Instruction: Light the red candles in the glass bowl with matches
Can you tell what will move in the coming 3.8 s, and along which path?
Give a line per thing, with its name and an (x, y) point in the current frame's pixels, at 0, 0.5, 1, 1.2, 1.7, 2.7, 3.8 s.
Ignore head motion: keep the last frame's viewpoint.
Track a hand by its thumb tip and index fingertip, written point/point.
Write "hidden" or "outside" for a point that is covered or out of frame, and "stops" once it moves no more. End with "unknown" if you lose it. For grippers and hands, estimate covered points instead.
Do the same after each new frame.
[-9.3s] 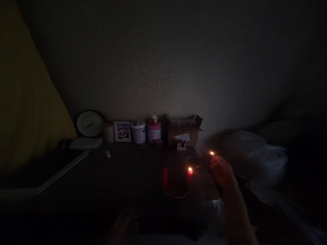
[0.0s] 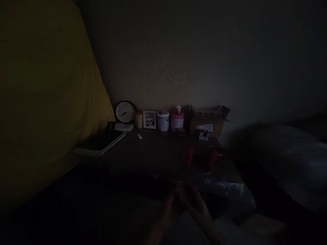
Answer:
small matchbox: (179, 199) (185, 204) (183, 208) (182, 211) (181, 214) (180, 202) (176, 198)
left hand: (176, 188)/(183, 187) (181, 192)/(190, 196) (181, 196)/(186, 203) (180, 199)/(185, 207) (180, 199)/(183, 208) (175, 192)/(179, 188) (170, 188)/(175, 187)
right hand: (184, 197)/(183, 184) (192, 191)/(190, 195) (191, 198)/(186, 199) (192, 201)/(186, 201) (190, 204)/(186, 200) (193, 192)/(188, 192) (189, 192)/(185, 191)

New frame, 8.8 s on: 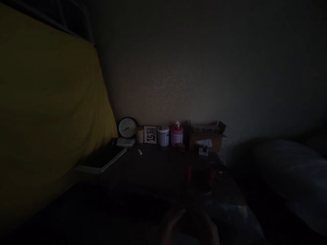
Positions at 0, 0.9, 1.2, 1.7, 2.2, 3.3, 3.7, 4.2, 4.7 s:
right hand: (194, 212)/(191, 208) (202, 210)/(196, 206) (201, 214)/(195, 208) (202, 214)/(196, 207) (206, 214)/(199, 209) (203, 210)/(198, 208) (205, 211)/(199, 209) (204, 213)/(198, 210) (202, 213)/(198, 209)

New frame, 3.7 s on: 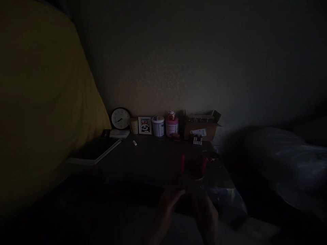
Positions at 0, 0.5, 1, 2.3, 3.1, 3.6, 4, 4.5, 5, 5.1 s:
small matchbox: (184, 196) (184, 196) (184, 195) (156, 193) (152, 195) stops
wooden match: hidden hidden hidden (200, 185) (202, 185) (202, 185) (204, 182) (210, 173) (214, 164) (215, 162)
left hand: (181, 192)/(184, 187) (180, 192)/(184, 188) (180, 192)/(183, 188) (155, 190)/(157, 186) (147, 193)/(150, 189) (148, 194)/(150, 189) (149, 193)/(151, 189) (150, 192)/(152, 188) unknown
right hand: (197, 196)/(191, 194) (196, 198)/(190, 195) (194, 198)/(190, 194) (205, 188)/(205, 185) (207, 190)/(206, 190) (206, 190)/(203, 188) (207, 186)/(204, 186) (214, 177)/(212, 176) (219, 168)/(219, 168) (220, 166)/(219, 166)

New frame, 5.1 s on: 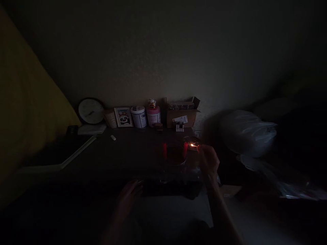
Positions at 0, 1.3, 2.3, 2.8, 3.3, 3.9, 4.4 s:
wooden match: (195, 146) (191, 144) (190, 143) stops
right hand: (199, 149)/(199, 149) (195, 146)/(196, 146) (195, 144)/(194, 146) (194, 144)/(193, 147) stops

